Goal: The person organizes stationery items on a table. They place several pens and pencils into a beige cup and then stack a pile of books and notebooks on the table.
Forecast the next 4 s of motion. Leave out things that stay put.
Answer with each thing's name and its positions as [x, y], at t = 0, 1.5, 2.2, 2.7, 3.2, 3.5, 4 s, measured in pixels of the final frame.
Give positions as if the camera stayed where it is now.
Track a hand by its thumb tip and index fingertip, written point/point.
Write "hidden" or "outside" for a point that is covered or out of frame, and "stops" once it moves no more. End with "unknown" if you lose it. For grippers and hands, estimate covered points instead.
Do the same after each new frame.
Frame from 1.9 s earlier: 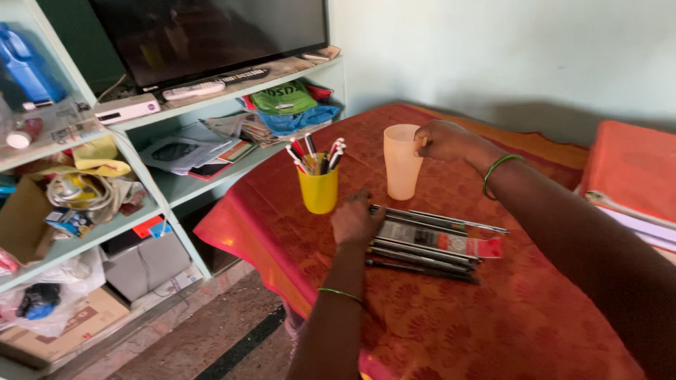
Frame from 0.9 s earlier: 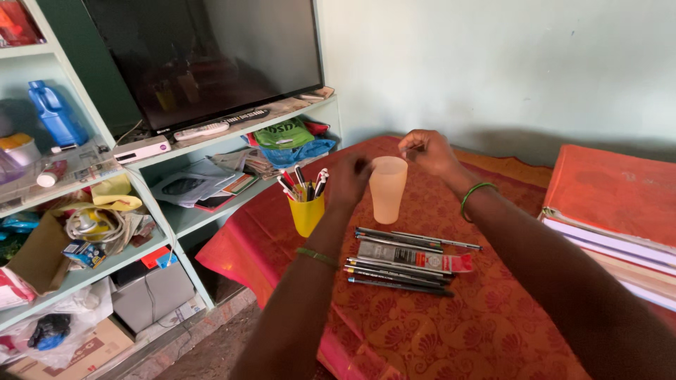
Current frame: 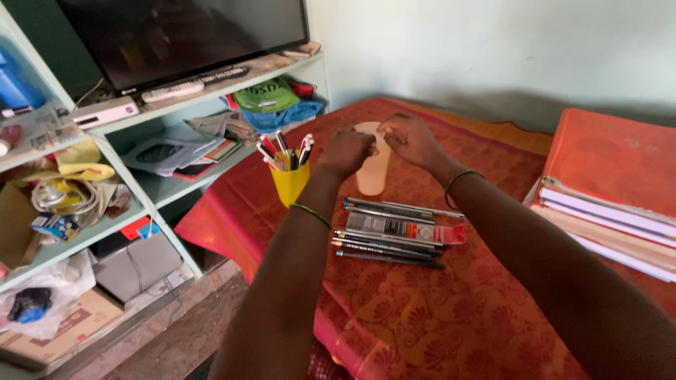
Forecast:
beige plastic cup: [373, 166] [385, 175] [385, 175] [385, 175] [385, 175] [385, 175] [360, 168]
red and silver pencil packet: [405, 228] [403, 227] [409, 212] [433, 191] [424, 192] [421, 180] [466, 150]
left hand: [375, 152]/[370, 147] [382, 223]/[372, 211] [378, 220]/[373, 215] [378, 211]/[377, 204] [375, 214]/[375, 206] [371, 208]/[368, 203] [372, 187]/[331, 164]
right hand: [385, 135]/[381, 132] [429, 238]/[425, 223] [435, 215]/[436, 208] [452, 192]/[455, 189] [436, 194]/[430, 191] [423, 190]/[425, 189] [477, 155]/[471, 160]

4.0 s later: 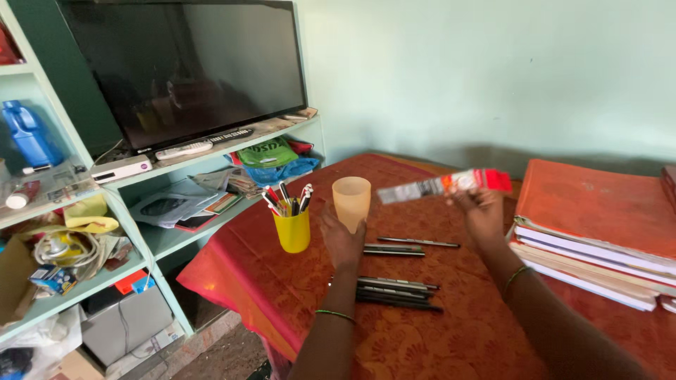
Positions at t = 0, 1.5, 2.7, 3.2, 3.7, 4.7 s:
red and silver pencil packet: [444, 186] [350, 166] stops
silver and black striped pencil: [418, 242] [418, 242] [418, 226] [418, 221] [413, 214] [409, 212]
left hand: [364, 221]/[326, 202] [352, 223]/[335, 200] [394, 226]/[391, 222] [394, 221]/[392, 213] [553, 244]/[539, 194] [518, 214]/[490, 165]
right hand: [453, 190]/[448, 194] [449, 224]/[447, 219] [434, 231]/[431, 227] [434, 229]/[431, 225] [440, 222]/[436, 219] [436, 220]/[435, 218]

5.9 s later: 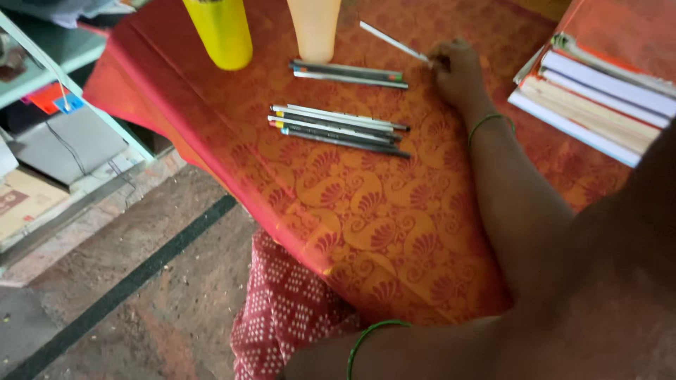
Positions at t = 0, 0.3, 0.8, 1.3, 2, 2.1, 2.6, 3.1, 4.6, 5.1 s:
beige plastic cup: [315, 23] [315, 23] [315, 23] [315, 23] [330, 20] [329, 11] outside outside stops
silver and black striped pencil: [397, 43] [409, 36] [431, 32] [389, 16] outside outside outside outside stops
dark grey pencil: [346, 66] [346, 66] [346, 66] [346, 66] [346, 66] [346, 66] [346, 66] [346, 66] [382, 42] [382, 23]
left hand: [667, 69]/outside outside [419, 43]/[394, 8] [382, 15]/[368, 23] [340, 47]/[316, 11] [326, 39]/[288, 2] [335, 36]/outside [327, 17]/outside [368, 52]/[378, 33] [367, 40]/[372, 4]
right hand: [432, 63]/[431, 59] [443, 58]/[443, 55] [460, 61]/[458, 53] [417, 47]/[416, 44] [434, 24]/[443, 10] outside outside outside [413, 32]/[415, 24] [398, 23]/[391, 27]

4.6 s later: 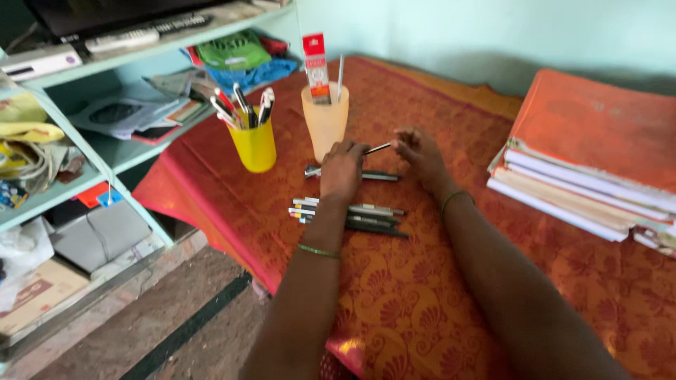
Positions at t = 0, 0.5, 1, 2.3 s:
dark grey pencil: [372, 150] [369, 139] [408, 46] [350, 94]
left hand: [362, 157]/[368, 145] [361, 151]/[363, 131] [332, 139]/[295, 116] [369, 167]/[366, 165]
right hand: [394, 144]/[395, 137] [382, 140]/[377, 142] [448, 36]/[449, 34] [387, 173]/[391, 170]

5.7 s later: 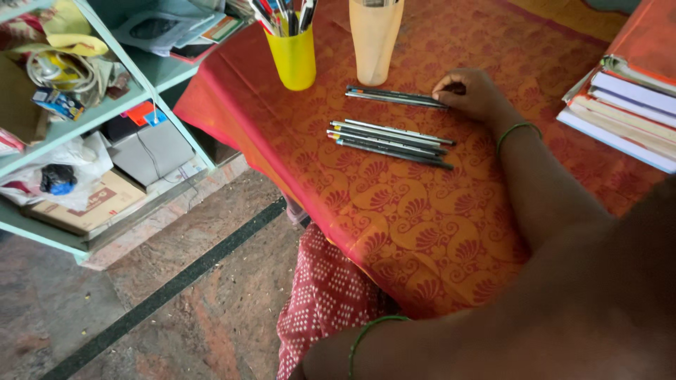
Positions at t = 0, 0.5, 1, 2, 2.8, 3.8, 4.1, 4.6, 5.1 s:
dark pencil with orange and green end: [393, 94] [393, 94] [413, 101] outside [391, 2] stops
black pencil: [394, 98] [394, 98] [394, 98] [394, 98] [394, 98] [406, 111] [409, 114] [420, 100] [420, 90]
right hand: [437, 97]/[437, 96] [430, 122]/[430, 117] [426, 114]/[428, 106] outside outside [417, 117]/[417, 107] [420, 122]/[423, 111] [435, 93]/[438, 88] [436, 88]/[433, 80]

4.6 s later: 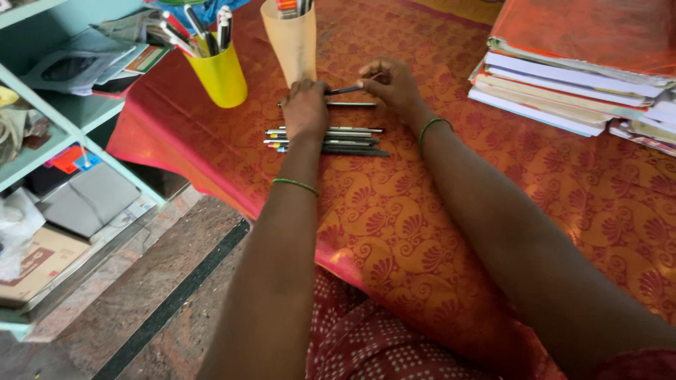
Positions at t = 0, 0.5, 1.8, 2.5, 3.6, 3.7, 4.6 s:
black pencil: [346, 89] [344, 79] [285, 5] [290, 7] stops
silver striped pencil: [338, 104] [338, 104] [338, 104] [338, 104] [339, 80] [341, 76] [355, 52]
bunch of black and silver pencils: [328, 140] [328, 140] [328, 140] [334, 141] [344, 131] stops
left hand: [324, 97]/[325, 92] [318, 94]/[320, 86] [277, 41]/[273, 18] [309, 151]/[294, 125] [317, 95]/[321, 82] [317, 92]/[318, 76] [330, 87]/[334, 76]
right hand: [359, 81]/[362, 76] [358, 76]/[355, 69] outside [350, 99]/[347, 92] [356, 77]/[355, 70] [362, 70]/[361, 65] [388, 41]/[387, 36]

